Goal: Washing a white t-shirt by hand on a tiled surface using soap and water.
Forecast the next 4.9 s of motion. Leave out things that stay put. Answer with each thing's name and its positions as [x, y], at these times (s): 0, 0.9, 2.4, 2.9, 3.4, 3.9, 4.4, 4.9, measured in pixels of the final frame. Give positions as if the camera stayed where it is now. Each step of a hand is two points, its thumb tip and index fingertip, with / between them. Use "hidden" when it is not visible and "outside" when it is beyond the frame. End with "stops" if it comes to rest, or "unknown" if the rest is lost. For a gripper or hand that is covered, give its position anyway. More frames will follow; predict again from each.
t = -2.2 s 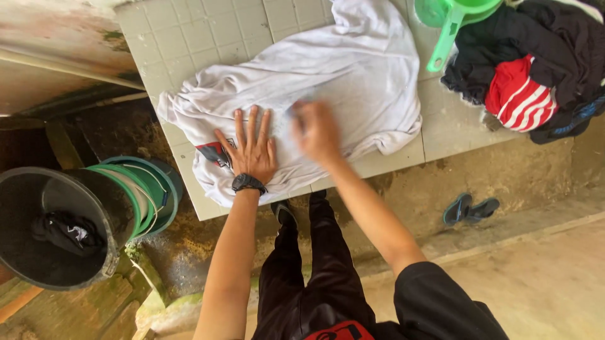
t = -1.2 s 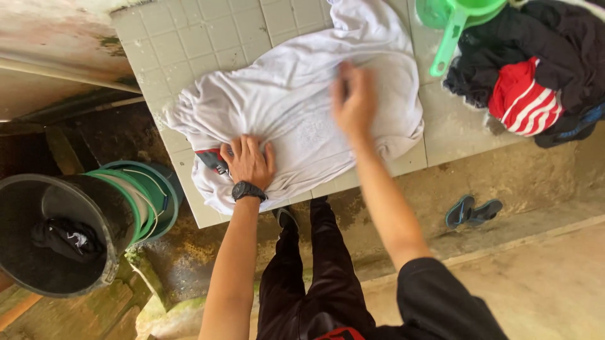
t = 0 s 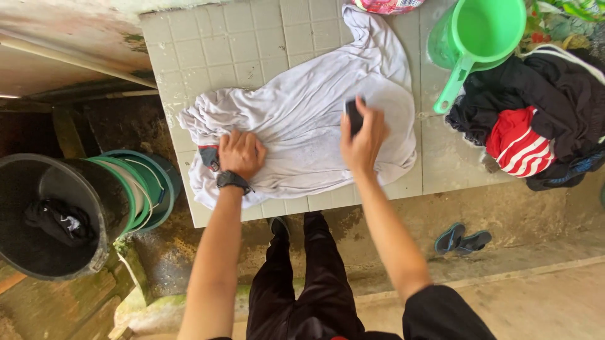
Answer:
white t-shirt with red and black print: [307, 127] [290, 138] [294, 138] [301, 133] [297, 136] [289, 132] [291, 134] [286, 158]
black scrub brush: [354, 115] [331, 158] [267, 153] [278, 114] [341, 99] [404, 122] [383, 88] [401, 147]
left hand: [256, 140]/[253, 144] [272, 191]/[258, 189] [260, 184]/[246, 164] [258, 172]/[245, 174] [256, 169]/[242, 172] [257, 164]/[243, 153] [282, 91]/[276, 88] [269, 167]/[267, 139]
right hand: [343, 114]/[357, 97] [327, 159]/[333, 153] [279, 147]/[277, 136] [275, 124]/[275, 112] [331, 97]/[347, 80] [396, 124]/[415, 107] [369, 97]/[388, 87] [383, 141]/[402, 131]

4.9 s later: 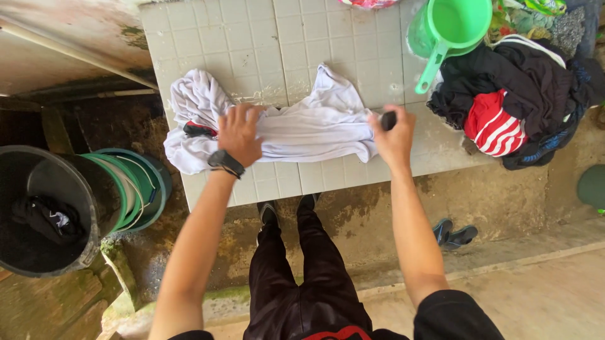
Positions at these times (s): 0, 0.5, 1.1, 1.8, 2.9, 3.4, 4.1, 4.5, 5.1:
white t-shirt with red and black print: [279, 132] [275, 134] [279, 132] [277, 125] [276, 119] [280, 123] [276, 122] [274, 123] [279, 118]
black scrub brush: [388, 121] [293, 114] [324, 61] [296, 69] [330, 19] [357, 13] [293, 72] [293, 75] [335, 93]
left hand: [263, 142]/[260, 114] [285, 147]/[279, 135] [285, 143]/[285, 127] [278, 130]/[275, 121] [276, 125]/[276, 115] [276, 127]/[275, 118] [274, 127]/[273, 117] [273, 128]/[271, 120] [269, 123]/[266, 115]
right hand: [371, 116]/[389, 107] [284, 133]/[290, 103] [325, 85]/[336, 64] [291, 104]/[282, 85] [330, 52]/[333, 38] [346, 46]/[353, 27] [288, 98]/[284, 84] [287, 102]/[283, 84] [324, 108]/[325, 91]

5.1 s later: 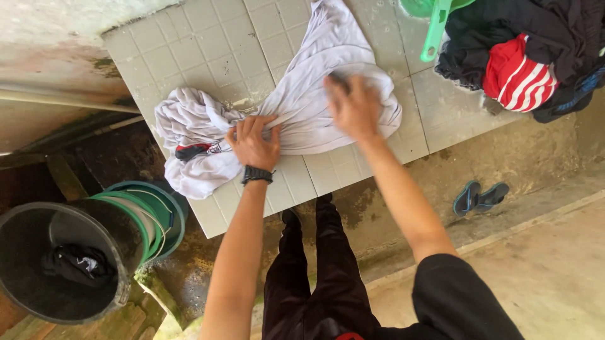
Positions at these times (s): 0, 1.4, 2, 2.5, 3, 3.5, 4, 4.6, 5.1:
white t-shirt with red and black print: [284, 118] [275, 121] [285, 119] [290, 121] [296, 116] [289, 85] [295, 126] [281, 98] [269, 117]
black scrub brush: [339, 85] outside [350, 122] [465, 98] [465, 98] [465, 98] [465, 98] [465, 98] [432, 105]
left hand: [274, 125]/[270, 118] [258, 106]/[260, 117] [294, 138]/[286, 112] [322, 152]/[319, 146] [302, 127]/[278, 113] [252, 113]/[239, 98] [334, 156]/[324, 144] [302, 114]/[270, 65] [298, 189]/[299, 168]
right hand: [330, 97]/[328, 78] [316, 27]/[313, 10] [336, 122]/[349, 101] [366, 148]/[385, 117] [358, 101]/[365, 81] [406, 19]/outside [388, 131]/[378, 114] [322, 117]/[320, 78] [404, 109]/[408, 90]

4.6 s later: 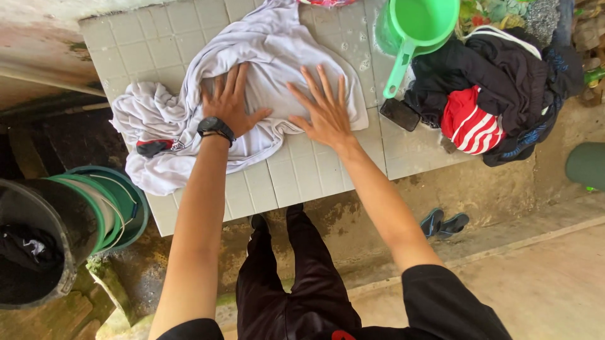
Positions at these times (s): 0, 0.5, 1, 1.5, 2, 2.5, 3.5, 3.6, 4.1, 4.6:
white t-shirt with red and black print: [251, 99] [238, 125] [231, 141] [232, 140] [234, 128] [239, 123] [243, 103] [244, 108] [253, 128] [257, 136]
black scrub brush: [400, 114] [378, 118] [291, 151] [321, 120] [293, 112] [282, 95] [308, 56] [341, 48] [366, 105] [355, 110]
left hand: [271, 117]/[243, 66] [260, 189]/[263, 168] [251, 178]/[253, 173] [244, 165]/[232, 136] [241, 160]/[233, 153] [239, 159]/[235, 156] [239, 157]/[236, 154] [240, 157]/[237, 154] [238, 161]/[235, 158] [237, 161]/[234, 159]
right hand: [289, 122]/[289, 85] [367, 123]/[371, 106] [291, 137]/[301, 120] [315, 117]/[319, 105] [291, 121]/[288, 106] [280, 103]/[276, 85] [299, 73]/[300, 58] [328, 54]/[335, 39] [353, 103]/[361, 93] [333, 114]/[336, 106]

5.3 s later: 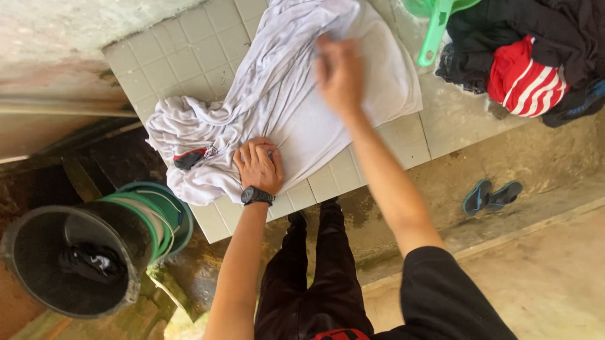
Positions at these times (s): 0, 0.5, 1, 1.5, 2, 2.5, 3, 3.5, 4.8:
white t-shirt with red and black print: [284, 109] [248, 135] [173, 187] [173, 187] [172, 178] [162, 199] [93, 226] [74, 278] [175, 169]
black scrub brush: [326, 52] [330, 76] [331, 86] [302, 24] [344, 125] [383, 87] stops
left hand: [273, 152]/[269, 149] [277, 152]/[273, 150] [247, 199]/[237, 177] [237, 196]/[231, 182] [211, 172]/[202, 169] [174, 191]/[142, 180] [21, 207]/[18, 207] outside [240, 176]/[211, 140]
right hand: [314, 65]/[316, 51] [322, 87]/[325, 65] [304, 149]/[307, 113] [307, 42]/[318, 15] [343, 136]/[358, 127] [319, 113]/[312, 96] [346, 34]/[343, 31] [360, 7]/[355, 13] [294, 111]/[301, 85]

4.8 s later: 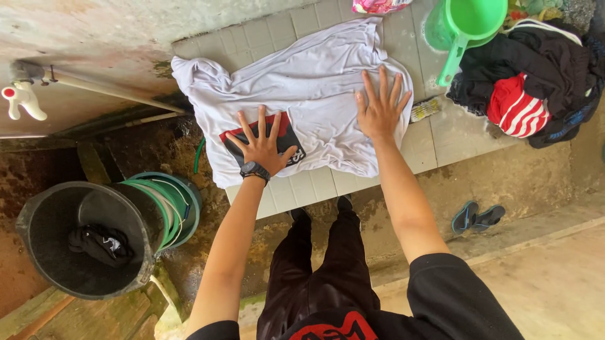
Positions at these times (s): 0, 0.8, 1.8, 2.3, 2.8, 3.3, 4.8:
white t-shirt with red and black print: [298, 109] [329, 68] [310, 79] [312, 79] [323, 122] [332, 142] [346, 111]
black scrub brush: [425, 110] [425, 110] [425, 110] [425, 110] [425, 110] [425, 110] [391, 120]
left hand: [296, 149]/[278, 112] [269, 148]/[254, 148] [253, 139]/[260, 112] [253, 110]/[262, 94] [264, 180]/[260, 163] [260, 201]/[256, 199] [316, 141]/[317, 132]
right hand: [356, 94]/[364, 72] [329, 112]/[339, 94] [357, 96]/[362, 94] [349, 106]/[354, 87] [340, 127]/[341, 104] [382, 121]/[385, 119] [358, 116]/[369, 106]

